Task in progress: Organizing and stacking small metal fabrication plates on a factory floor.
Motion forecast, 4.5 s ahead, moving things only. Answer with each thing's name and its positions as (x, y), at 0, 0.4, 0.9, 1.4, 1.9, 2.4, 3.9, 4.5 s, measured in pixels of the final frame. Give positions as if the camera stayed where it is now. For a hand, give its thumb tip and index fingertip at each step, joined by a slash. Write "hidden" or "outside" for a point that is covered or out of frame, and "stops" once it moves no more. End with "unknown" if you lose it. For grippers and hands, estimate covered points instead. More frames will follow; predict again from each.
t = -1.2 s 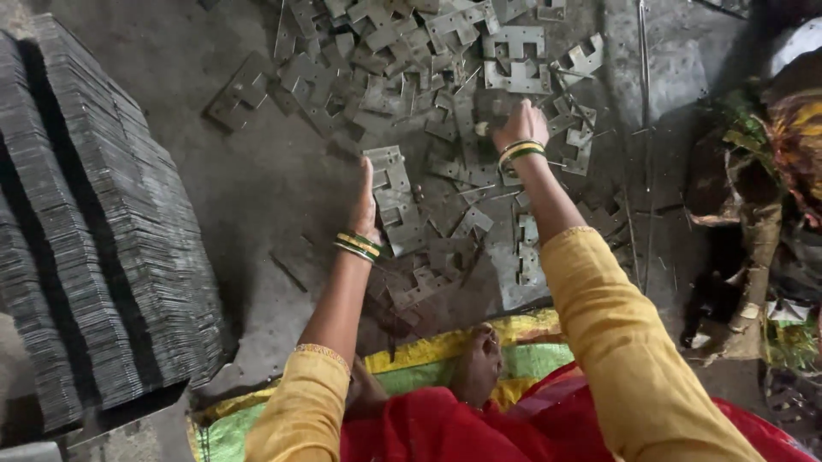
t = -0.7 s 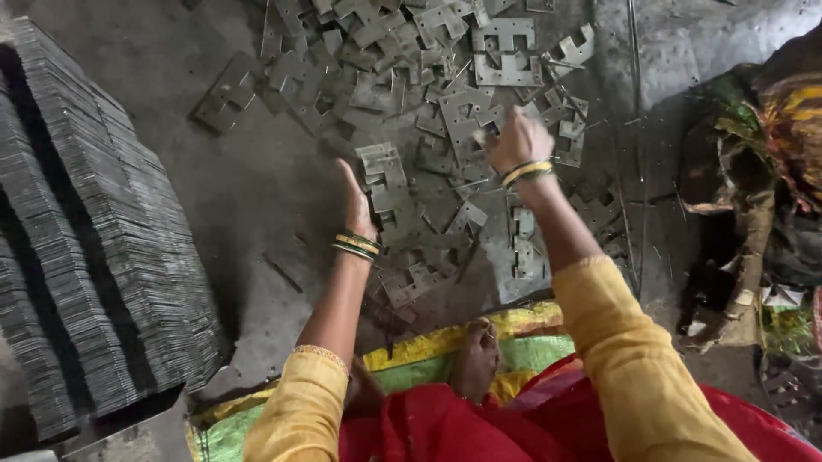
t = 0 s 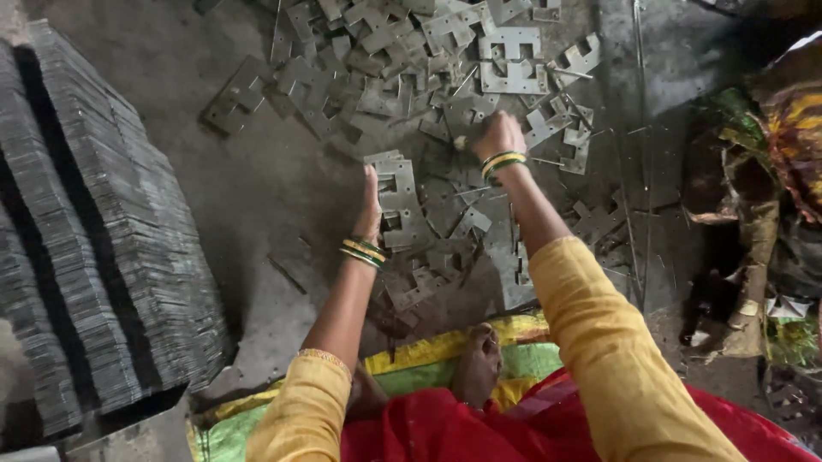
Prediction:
bundle of notched metal plates: (396, 203) (401, 215) (411, 200) (414, 192) (411, 200) (416, 201) (414, 214) (408, 202)
grey notched metal plate: hidden hidden (484, 112) (484, 112) (484, 112) (484, 112) (484, 112) (446, 152)
grey notched metal plate: (465, 118) (406, 188) hidden hidden hidden hidden hidden hidden
left hand: (362, 169)/(389, 167) (359, 163)/(411, 169) (372, 165)/(421, 170) (400, 169)/(420, 173) (401, 177)/(422, 181) (392, 168)/(419, 174) (396, 194)/(408, 190) (383, 174)/(403, 172)
right hand: (479, 138)/(493, 119) (454, 150)/(442, 119) (470, 153)/(479, 131) (514, 158)/(523, 139) (543, 143)/(531, 113) (495, 173)/(479, 149) (503, 156)/(515, 126) (478, 173)/(460, 150)

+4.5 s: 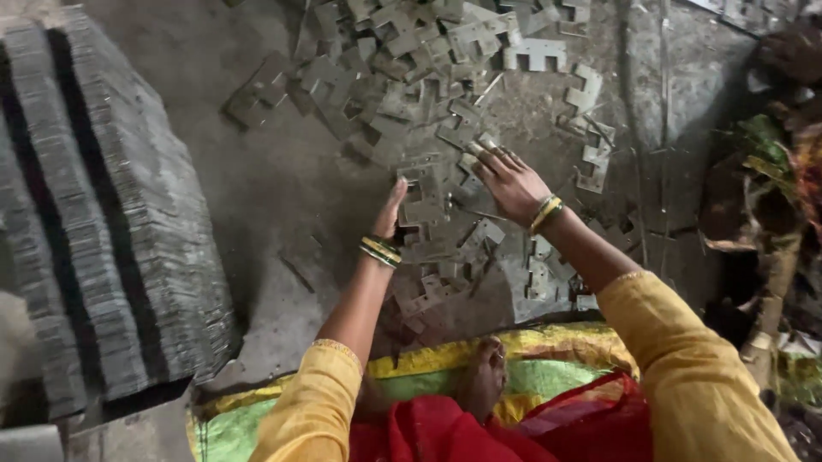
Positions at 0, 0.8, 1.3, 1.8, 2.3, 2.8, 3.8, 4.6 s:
bundle of notched metal plates: (423, 208) (403, 199) (391, 201) (381, 200) (369, 199) (463, 220) (436, 214) (402, 184)
grey notched metal plate: (459, 124) (459, 124) (496, 161) hidden hidden hidden hidden hidden
dull notched metal plate: (425, 294) (425, 294) (425, 294) (425, 294) (430, 243) hidden hidden hidden
left hand: (400, 180)/(419, 178) (377, 178)/(410, 181) (357, 176)/(406, 178) (358, 186)/(383, 179) (364, 185)/(372, 181) (445, 242)/(445, 207) (386, 172)/(409, 185) (107, 424)/(64, 400)
right hand: (495, 183)/(478, 159) (469, 151)/(459, 124) (513, 168)/(516, 147) (488, 168)/(494, 154) (428, 281)/(427, 245) (446, 240)/(474, 179) (448, 236)/(456, 188) (412, 216)/(418, 145)

